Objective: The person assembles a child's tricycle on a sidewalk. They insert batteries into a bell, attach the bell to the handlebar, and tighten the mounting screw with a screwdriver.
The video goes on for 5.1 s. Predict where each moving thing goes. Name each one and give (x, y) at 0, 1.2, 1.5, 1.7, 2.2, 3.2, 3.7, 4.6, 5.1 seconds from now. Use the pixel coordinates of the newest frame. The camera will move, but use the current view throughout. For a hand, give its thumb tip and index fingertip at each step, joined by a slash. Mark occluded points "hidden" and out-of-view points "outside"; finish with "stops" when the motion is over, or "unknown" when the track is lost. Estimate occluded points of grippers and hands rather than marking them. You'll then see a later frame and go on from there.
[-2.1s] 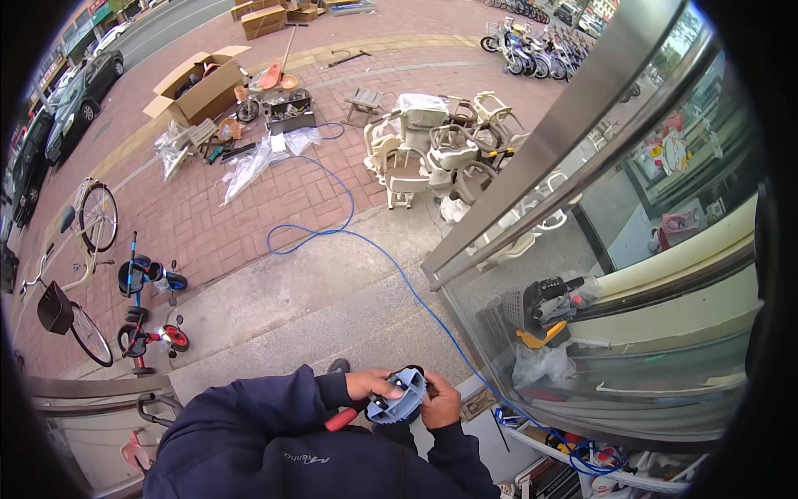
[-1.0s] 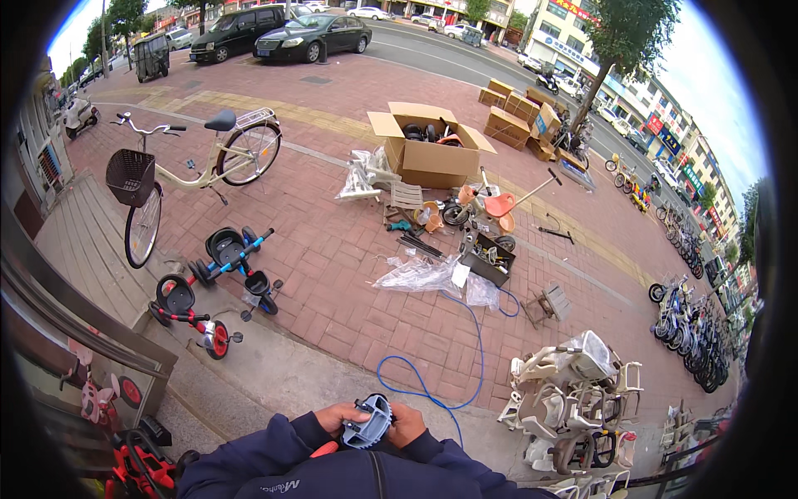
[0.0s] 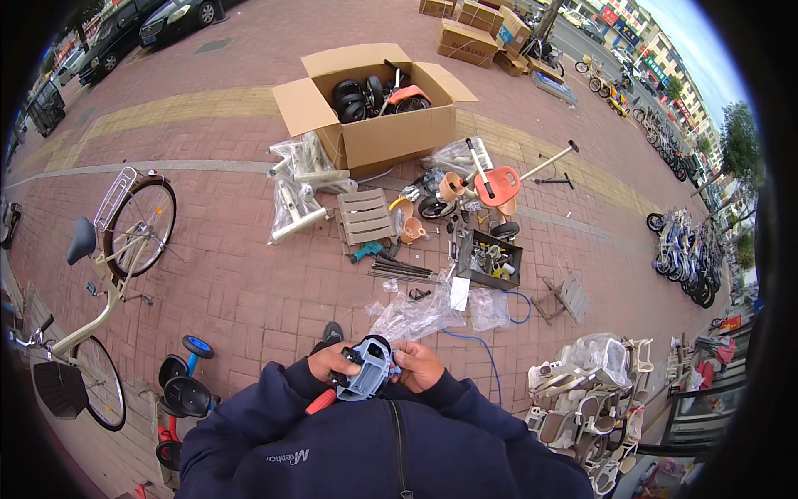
light blue bell housing: (365, 369) (465, 172) (476, 148) (469, 135) (429, 151) (435, 173) (440, 173) (446, 192) (443, 192)
red-handled screwdriver: (322, 400) (425, 160) (444, 127) (442, 111) (414, 130) (430, 158) (410, 168) (417, 186) (413, 188)
blue and yellow batteries: (395, 371) (478, 199) (490, 184) (474, 175) (429, 185) hidden hidden (451, 198) (448, 194)
left hand: (356, 372)/(382, 363) (459, 162)/(465, 183) (475, 138)/(479, 161) (468, 125)/(470, 147) (430, 147)/(434, 163) (438, 163)/(434, 187) (441, 162)/(451, 181) (449, 188)/(450, 196) (445, 191)/(447, 200)
right hand: (397, 353)/(387, 352) (482, 195)/(469, 192) (495, 186)/(493, 183) (472, 171)/(472, 170) (427, 176)/(424, 182) (348, 229)/(343, 233) (428, 217)/(429, 221) (447, 196)/(453, 196) (447, 193)/(456, 193)

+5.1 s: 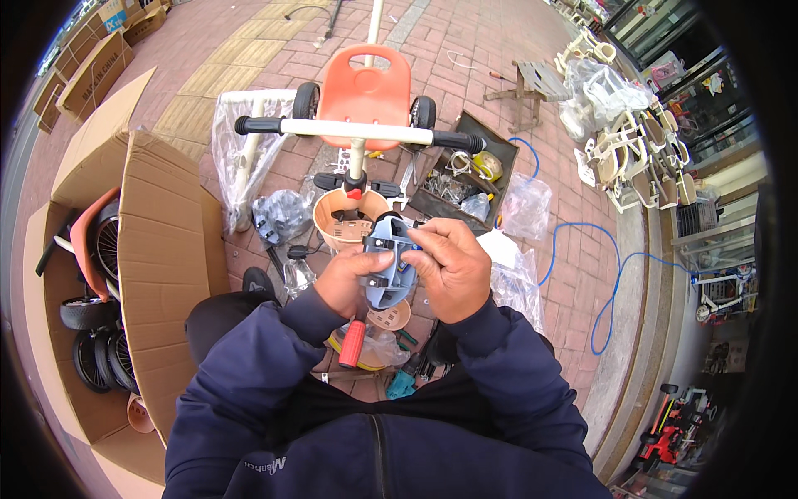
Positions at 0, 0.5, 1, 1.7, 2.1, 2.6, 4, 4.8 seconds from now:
light blue bell housing: (389, 262) (378, 260) (386, 258) (375, 246) (385, 254) (355, 233) (357, 246) (382, 255)
red-handled screwdriver: (353, 342) (354, 343) (347, 334) (349, 333) (358, 339) (344, 327) (345, 340) (345, 340)
blue and yellow batteries: (409, 256) (390, 258) (438, 261) (389, 247) (398, 253) (362, 229) (367, 245) (391, 256)
left hand: (385, 253)/(399, 248) (375, 248)/(390, 244) (388, 268)/(396, 252) (367, 237)/(386, 236) (378, 245)/(394, 245) (342, 221)/(365, 214) (342, 237)/(371, 228) (375, 255)/(392, 236)
right hand: (406, 259)/(413, 231) (385, 278)/(394, 227) (406, 266)/(416, 245) (437, 252)/(430, 225) (428, 262)/(418, 246) (461, 223)/(456, 216) (427, 239)/(428, 232) (381, 286)/(411, 245)

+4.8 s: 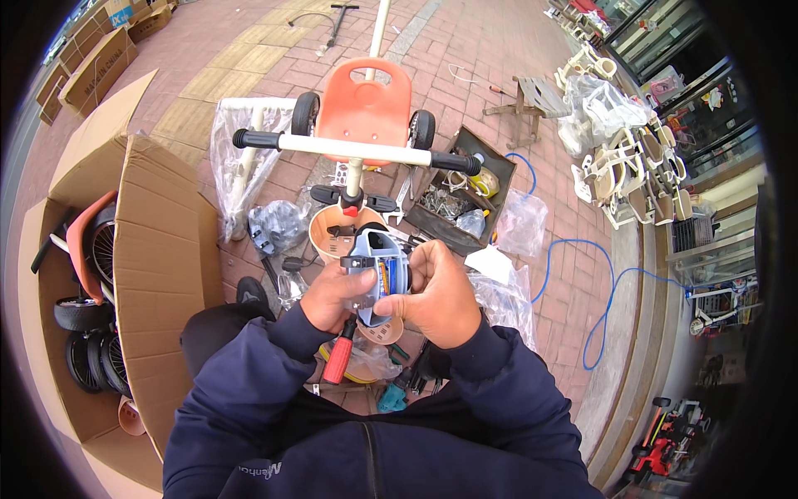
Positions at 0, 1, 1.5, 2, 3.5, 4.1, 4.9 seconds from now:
light blue bell housing: (377, 274) (378, 282) (383, 286) (357, 262) (254, 230) (219, 236) (276, 233)
red-handled screwdriver: (338, 357) (338, 366) (336, 368) (323, 351) (299, 304) (257, 334) (288, 339)
blue and yellow batteries: (385, 276) (386, 283) (390, 290) (367, 265) (246, 236) (218, 233) (284, 227)
left hand: (370, 274)/(387, 255) (371, 282)/(385, 269) (377, 288)/(391, 276) (349, 259)/(369, 244) (224, 221)/(273, 191) (183, 237)/(222, 187) (257, 229)/(292, 210)
right hand: (375, 305)/(405, 264) (383, 303)/(392, 268) (387, 313)/(394, 273) (401, 271)/(397, 259) (407, 304)/(412, 307) (415, 248)/(421, 252) (399, 227)/(406, 230)

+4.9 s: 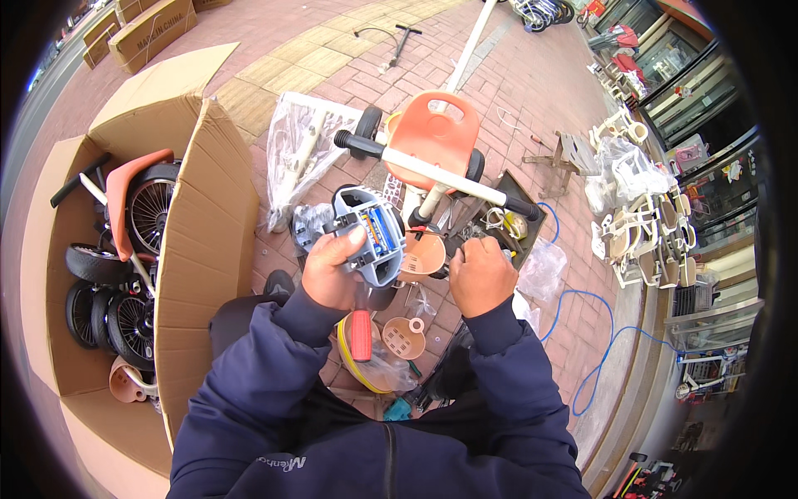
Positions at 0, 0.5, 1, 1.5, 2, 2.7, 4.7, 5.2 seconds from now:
light blue bell housing: (369, 235) (424, 267) (417, 260) (421, 274) (428, 267) (406, 268) (346, 237) (348, 235)
red-handled screwdriver: (360, 334) (398, 351) (400, 347) (398, 346) (397, 347) (404, 346) (430, 264) (446, 263)
blue and yellow batteries: (379, 231) (431, 263) (428, 259) (433, 264) (438, 269) hidden hidden hidden
black oval cover plate: (435, 240) (456, 234) (435, 235) (430, 253) (455, 242) (426, 253) (351, 221) (352, 218)
left hand: (356, 227)/(385, 217) (428, 269)/(425, 245) (432, 271)/(424, 247) (436, 283)/(426, 232) (433, 281)/(428, 249) (432, 277)/(419, 242) (330, 211)/(344, 201) (330, 208)/(344, 200)
right hand: (460, 252)/(466, 255) (487, 265)/(494, 259) (455, 282)/(465, 266) (454, 288)/(470, 256) (472, 283)/(489, 245) (443, 291)/(459, 252) (424, 268)/(431, 254) (443, 267)/(446, 253)

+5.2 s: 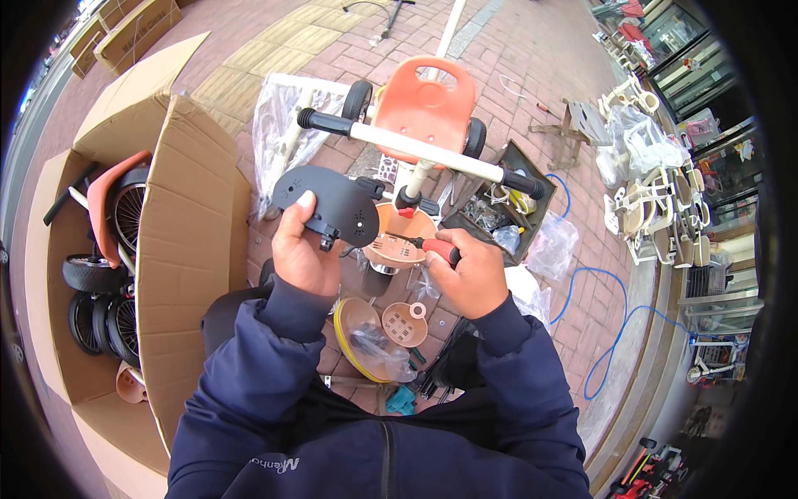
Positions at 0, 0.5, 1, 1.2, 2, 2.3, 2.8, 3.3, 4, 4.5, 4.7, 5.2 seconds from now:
light blue bell housing: (323, 225) (389, 263) (460, 291) (467, 290) (466, 290) (475, 284) (487, 291) (489, 292) (487, 296) (461, 288) (454, 287) (454, 291)
red-handled screwdriver: (438, 249) (459, 258) hidden hidden hidden hidden hidden hidden hidden hidden hidden hidden
black oval cover plate: (328, 205) (399, 256) (481, 290) (486, 288) (485, 288) (492, 283) (502, 292) (504, 293) (507, 294) (484, 286) (473, 286) (472, 289)
cream tricycle with orange seat: (418, 155) (418, 155) (418, 155) (418, 155) (418, 155) (419, 155) (410, 147) (399, 143) (417, 141) stops
left hand: (299, 197)/(317, 186) (386, 253)/(396, 232) (327, 206)/(345, 219) (336, 214)/(364, 225) (336, 215)/(339, 213) (367, 231)/(367, 231) (378, 225)/(374, 218) (372, 215)/(367, 208) (297, 214)/(298, 214) (307, 259)/(309, 251) (315, 254)/(313, 245) (317, 260)/(315, 250)
right hand: (433, 254)/(438, 238) (443, 272)/(447, 233) (467, 313)/(472, 275) (475, 311)/(477, 273) (474, 311)/(478, 272) (485, 306)/(487, 265) (498, 317)/(497, 271) (501, 319)/(499, 273) (500, 319)/(499, 278) (469, 304)/(479, 282) (456, 299)/(469, 284) unknown

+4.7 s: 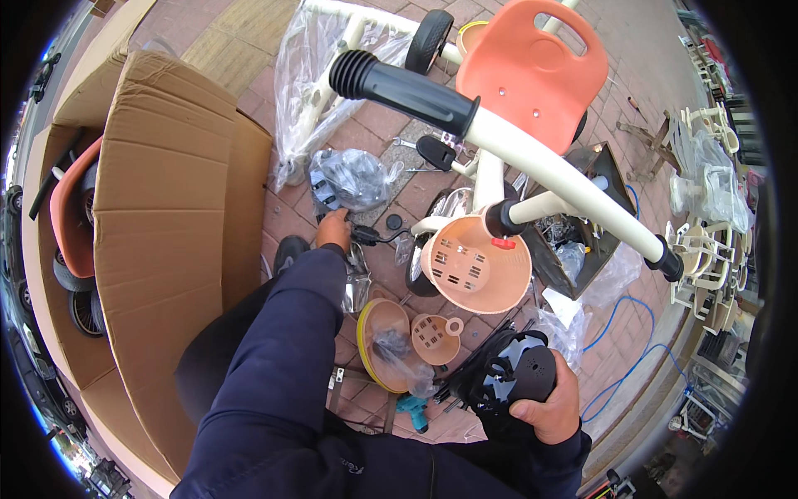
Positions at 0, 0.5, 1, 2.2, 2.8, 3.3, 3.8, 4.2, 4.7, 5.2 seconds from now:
light blue bell housing: (512, 372) (510, 373) (507, 374) (505, 386) (477, 360) (510, 360) (518, 364) (521, 373) (511, 377) (504, 375)
red-handled screwdriver: hidden hidden hidden hidden (505, 424) (522, 415) (544, 426) (541, 426) (532, 425) (521, 431)
black oval cover plate: (534, 378) (531, 378) (529, 379) (522, 387) (500, 383) (531, 370) (546, 371) (548, 379) (535, 384) (528, 382)
left hand: (345, 223)/(345, 211) (347, 228)/(347, 216) (354, 216)/(346, 215) (301, 178)/(304, 175) (474, 351)/(486, 331) (491, 324)/(511, 308) (493, 312)/(514, 300) (506, 327)/(523, 322) (499, 335)/(526, 321) (487, 324)/(513, 319)

